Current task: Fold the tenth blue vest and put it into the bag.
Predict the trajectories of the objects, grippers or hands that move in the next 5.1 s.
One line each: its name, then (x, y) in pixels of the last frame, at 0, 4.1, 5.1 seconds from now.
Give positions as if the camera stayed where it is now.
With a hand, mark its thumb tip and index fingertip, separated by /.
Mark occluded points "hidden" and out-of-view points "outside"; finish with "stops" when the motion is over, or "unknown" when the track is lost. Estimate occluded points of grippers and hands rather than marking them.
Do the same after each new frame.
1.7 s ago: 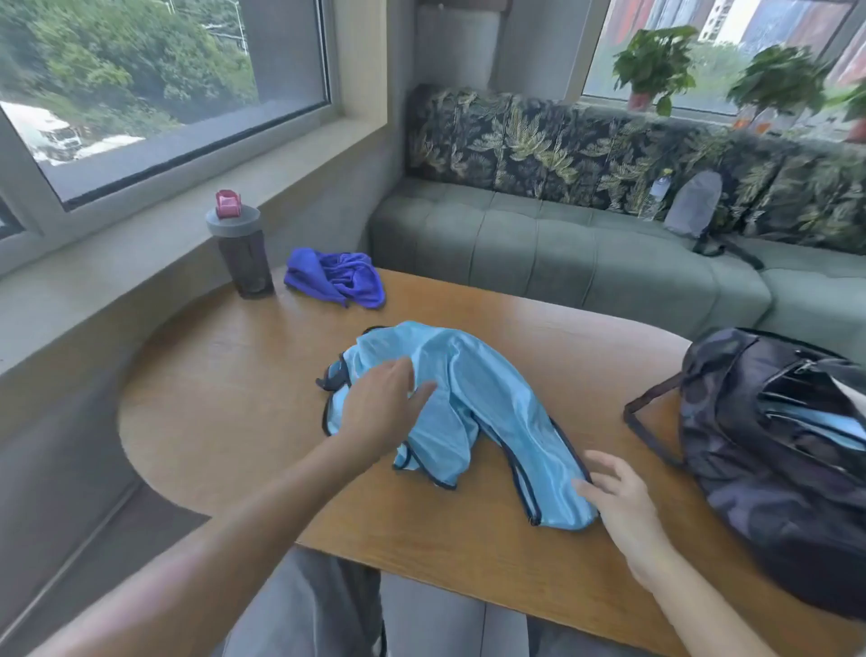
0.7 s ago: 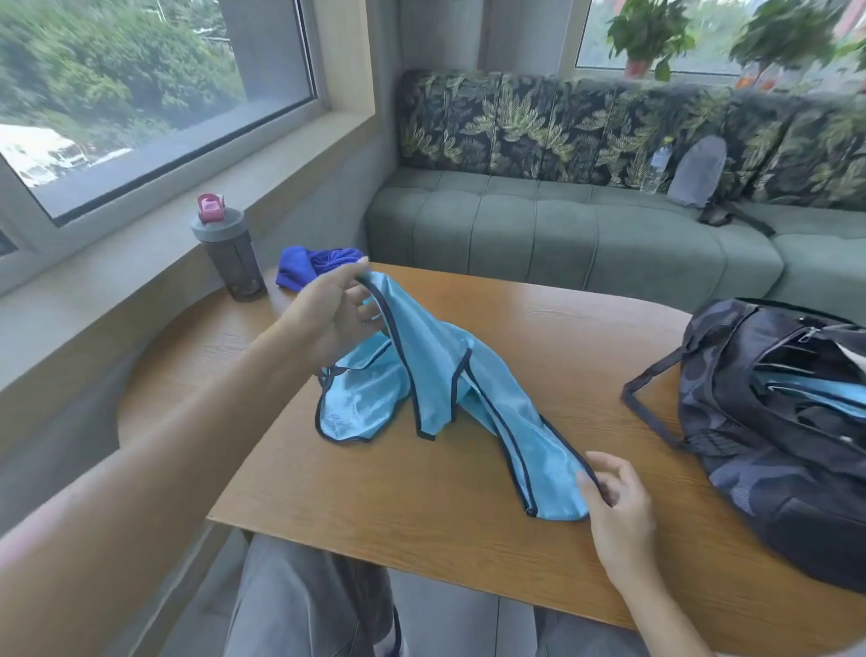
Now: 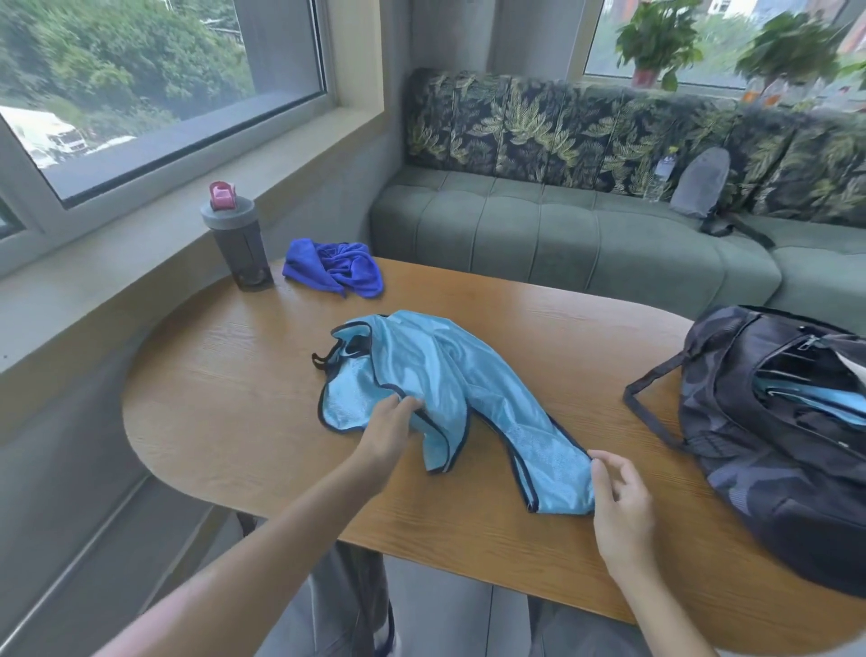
light blue vest with black trim: (447, 379) outside outside
left hand: (422, 400)/(423, 415) (116, 240)/(84, 242) (356, 341)/(340, 344)

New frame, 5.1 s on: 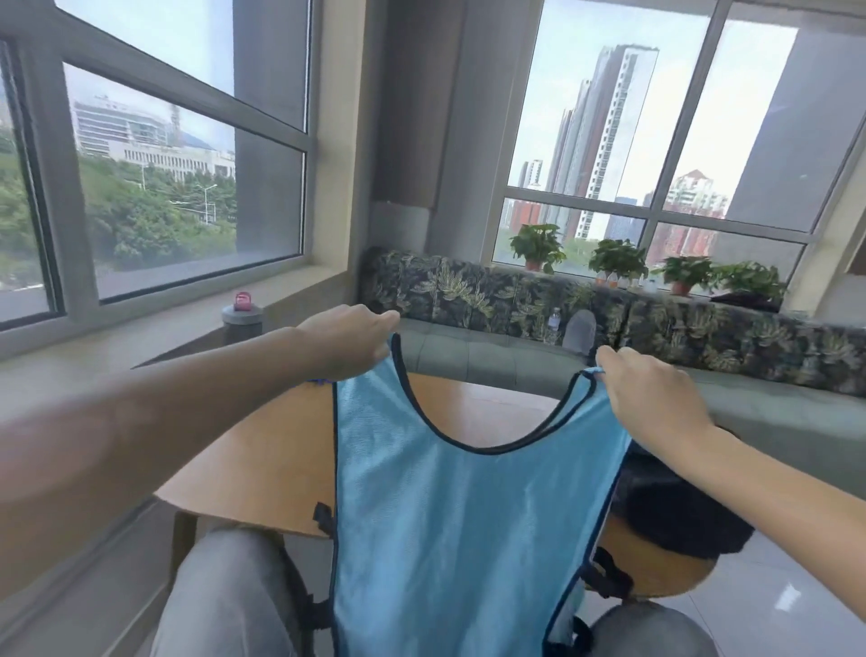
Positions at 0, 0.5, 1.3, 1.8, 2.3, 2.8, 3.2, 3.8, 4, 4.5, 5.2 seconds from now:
light blue vest with black trim: (467, 562) (460, 516) (452, 567) (448, 560) (444, 498) (442, 480) (446, 458) (443, 460) (444, 453) (444, 449) (448, 443)
left hand: (382, 334)/(374, 335) (382, 367)/(381, 367) (376, 446)/(387, 446) (409, 442)/(404, 422) (420, 397)/(418, 384) (416, 381)/(418, 373) (424, 421)/(418, 406) (393, 443)/(389, 430) (397, 445)/(389, 432) (368, 493)/(372, 462) (359, 484)/(349, 484)
right hand: (623, 387)/(620, 384) (557, 410)/(559, 402) (522, 459)/(519, 462) (495, 452)/(497, 437) (486, 407)/(488, 396) (490, 390)/(491, 381) (478, 416)/(488, 402) (503, 455)/(511, 446) (507, 454)/(519, 440) (517, 515)/(520, 491) (535, 500)/(531, 499)

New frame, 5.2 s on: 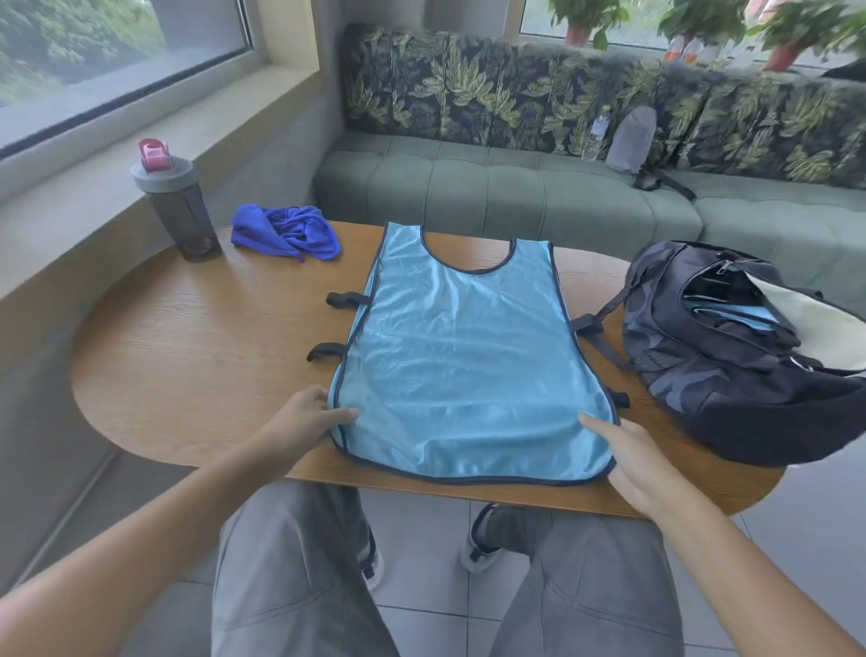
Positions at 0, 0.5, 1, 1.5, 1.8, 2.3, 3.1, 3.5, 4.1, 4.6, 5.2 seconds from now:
light blue vest with black trim: (467, 352) (466, 368) (472, 377) (468, 397) (470, 434) (459, 475) (470, 401) (461, 375) (457, 386) (457, 392) (463, 232)
left hand: (358, 414)/(346, 410) (328, 443)/(308, 433) (330, 484)/(334, 464) (318, 448)/(326, 456) (298, 451)/(305, 458) (266, 474)/(271, 472) (324, 309)/(321, 316) (363, 278)/(354, 285) (372, 293)/(361, 298) (375, 302)/(373, 296) (350, 146)/(348, 150)
right hand: (578, 420)/(570, 413) (603, 480)/(618, 471) (627, 506)/(620, 481) (636, 490)/(623, 480) (657, 503)/(642, 497) (674, 517)/(660, 521) (648, 355)/(646, 369) (592, 307)/(607, 333) (564, 324)/(572, 332) (558, 318)/(556, 314) (606, 170)/(604, 168)

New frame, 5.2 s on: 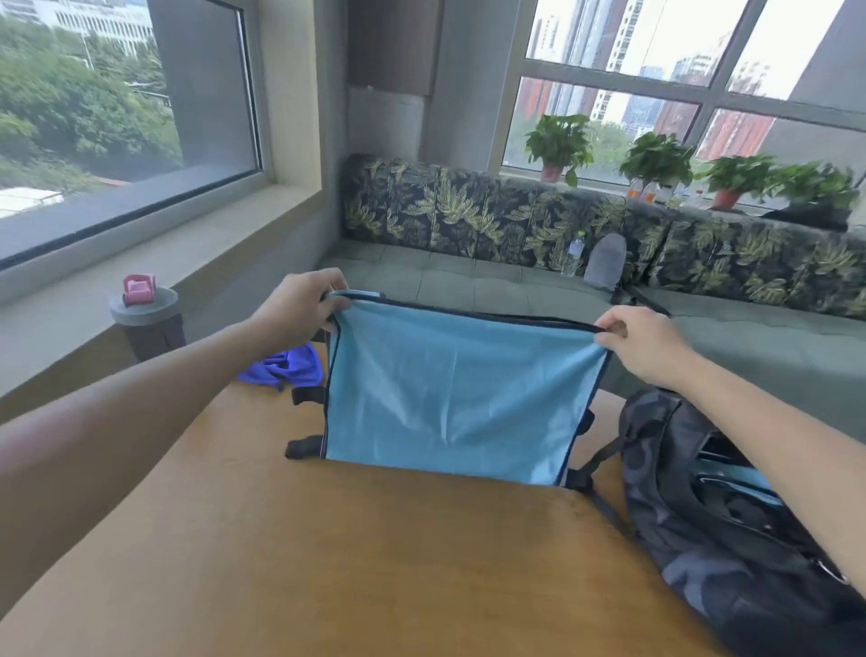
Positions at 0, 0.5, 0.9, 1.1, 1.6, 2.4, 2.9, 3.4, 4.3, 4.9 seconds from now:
light blue vest with black trim: (453, 390) (449, 430) (436, 520) (437, 519) (436, 523) (473, 530) (474, 532) (465, 527) (468, 528) (482, 602)
left hand: (340, 301)/(338, 305) (317, 443)/(322, 443) (306, 602)/(305, 604) (317, 521)/(326, 519) (285, 533)/(300, 535) (424, 539)/(433, 535) (418, 486)/(417, 449) (417, 485)/(416, 449) outside/(389, 611) outside
right hand: (598, 334)/(595, 331) (592, 472)/(577, 460) outside/(571, 629) outside/(552, 623) (573, 577)/(559, 563) (501, 493)/(483, 475) (401, 425)/(402, 404) (403, 406)/(410, 381) outside/(552, 618) outside

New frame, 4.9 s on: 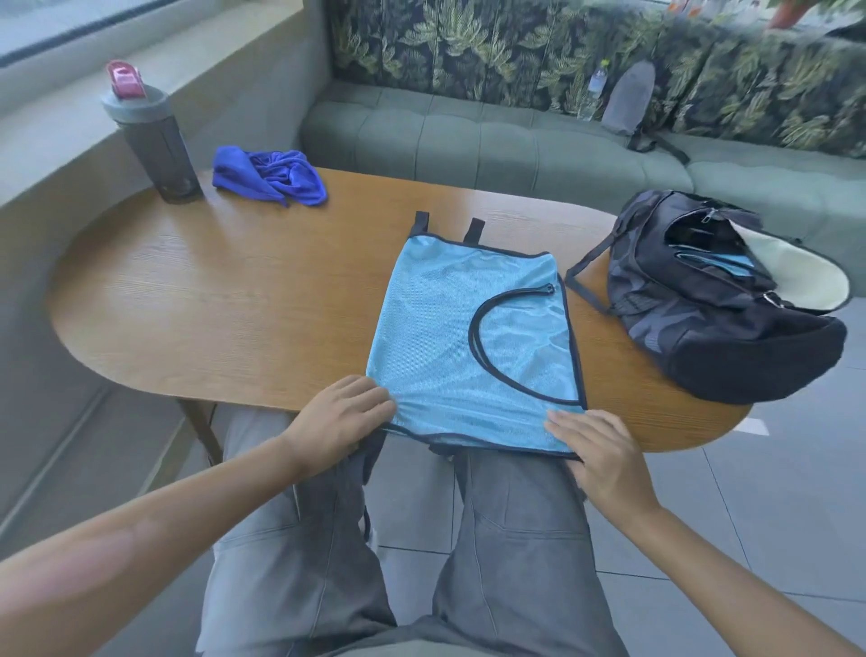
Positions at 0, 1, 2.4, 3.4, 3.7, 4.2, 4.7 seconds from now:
light blue vest with black trim: (474, 341) (488, 297) (451, 355) (419, 334) (415, 334) (421, 362) (427, 322)
left hand: (362, 414)/(377, 418) (400, 243)/(407, 257) (408, 311)/(405, 279) (396, 308)/(405, 292) (363, 418)/(401, 359) (333, 422)/(402, 393) (378, 293)/(382, 308)
right hand: (578, 456)/(552, 425) (580, 251)/(575, 261) (425, 292)/(419, 266) (460, 324)/(453, 294) (460, 394)/(450, 333) (486, 434)/(460, 385) (469, 307)/(476, 304)

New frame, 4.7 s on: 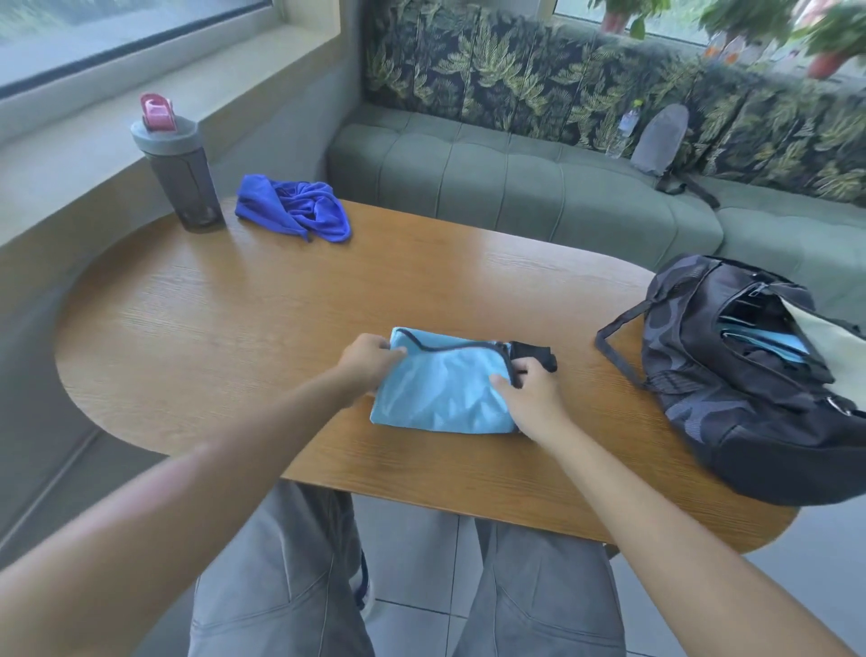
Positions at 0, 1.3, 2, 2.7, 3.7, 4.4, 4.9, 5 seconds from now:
light blue vest with black trim: (449, 386) (458, 385) (457, 385) (458, 377) (475, 412) (467, 448) (470, 440) (469, 440)
left hand: (399, 351)/(402, 366) (437, 376)/(445, 345) (435, 374)/(452, 344) (432, 375)/(436, 339) (400, 401)/(457, 386) (398, 498)/(464, 462) (418, 488)/(449, 448) (420, 489)/(448, 449)
right hand: (495, 373)/(502, 370) (499, 419)/(487, 378) (534, 418)/(533, 388) (573, 401)/(561, 366) (476, 484)/(495, 411) (506, 506)/(497, 449) (544, 510)/(514, 471) (544, 513)/(513, 472)

